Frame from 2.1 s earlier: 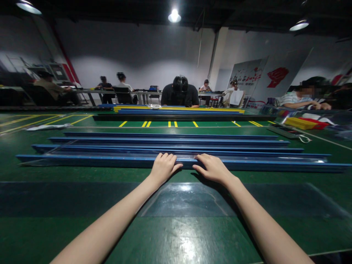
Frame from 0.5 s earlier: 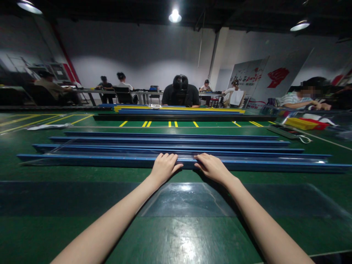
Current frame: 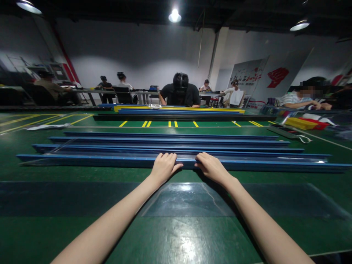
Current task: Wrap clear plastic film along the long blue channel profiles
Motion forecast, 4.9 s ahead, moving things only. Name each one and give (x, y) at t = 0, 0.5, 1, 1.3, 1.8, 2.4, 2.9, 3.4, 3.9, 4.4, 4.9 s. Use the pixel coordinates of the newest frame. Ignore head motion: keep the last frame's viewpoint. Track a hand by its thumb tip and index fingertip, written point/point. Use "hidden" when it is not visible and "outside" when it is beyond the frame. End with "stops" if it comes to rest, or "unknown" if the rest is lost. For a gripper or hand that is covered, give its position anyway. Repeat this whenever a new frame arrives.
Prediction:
long blue channel profile in clear film: (185, 163) (185, 163) (185, 162) (185, 162) (185, 163) (185, 162) (195, 162) (195, 162) (195, 163) (197, 163) (202, 162)
right hand: (197, 164)/(197, 164) (197, 163)/(197, 164) (198, 163)/(198, 165) (196, 164)/(198, 165) (191, 163)/(191, 164) (193, 163)/(194, 164) (206, 162)/(207, 164) (201, 164)/(204, 162) (192, 163)/(195, 163) (198, 163)/(200, 164) (204, 162)/(207, 163)

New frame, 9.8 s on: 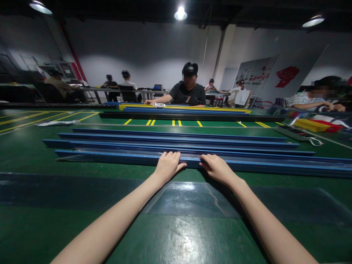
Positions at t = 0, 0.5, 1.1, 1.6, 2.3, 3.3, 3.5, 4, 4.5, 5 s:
long blue channel profile in clear film: (206, 163) (206, 163) (206, 163) (207, 163) (206, 163) (200, 162) (200, 162) (197, 161) stops
left hand: (186, 165)/(178, 160) (186, 164)/(179, 161) (186, 164)/(179, 161) (186, 165)/(179, 161) (186, 163)/(178, 161) (170, 163)/(165, 160) (168, 163)/(164, 159) stops
right hand: (201, 163)/(201, 163) (201, 163)/(201, 164) (201, 164)/(201, 164) (201, 164)/(201, 164) (201, 164)/(201, 164) (200, 164)/(201, 164) (201, 164)/(202, 164) (196, 160)/(201, 164) (177, 162)/(182, 160) (179, 161)/(181, 163)

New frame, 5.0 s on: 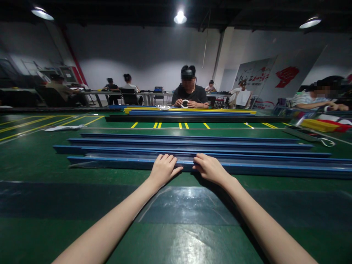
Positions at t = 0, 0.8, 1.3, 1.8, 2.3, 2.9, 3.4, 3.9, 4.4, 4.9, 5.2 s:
right hand: (195, 166)/(197, 168) (202, 166)/(204, 167) (203, 166)/(205, 168) (198, 166)/(197, 163) (197, 168)/(196, 164) stops

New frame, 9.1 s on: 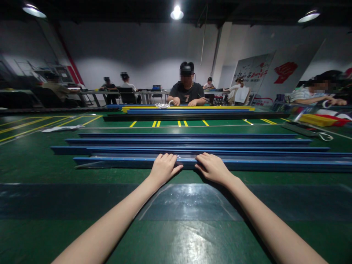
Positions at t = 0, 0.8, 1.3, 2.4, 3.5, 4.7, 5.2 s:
long blue channel profile in clear film: (218, 164) (218, 164) (218, 164) (218, 164) (230, 162) stops
right hand: (196, 166)/(198, 164) (196, 165)/(198, 165) (196, 165)/(198, 165) (195, 162)/(196, 162) (211, 163)/(215, 161) (197, 161)/(196, 163) (200, 160)/(198, 162)

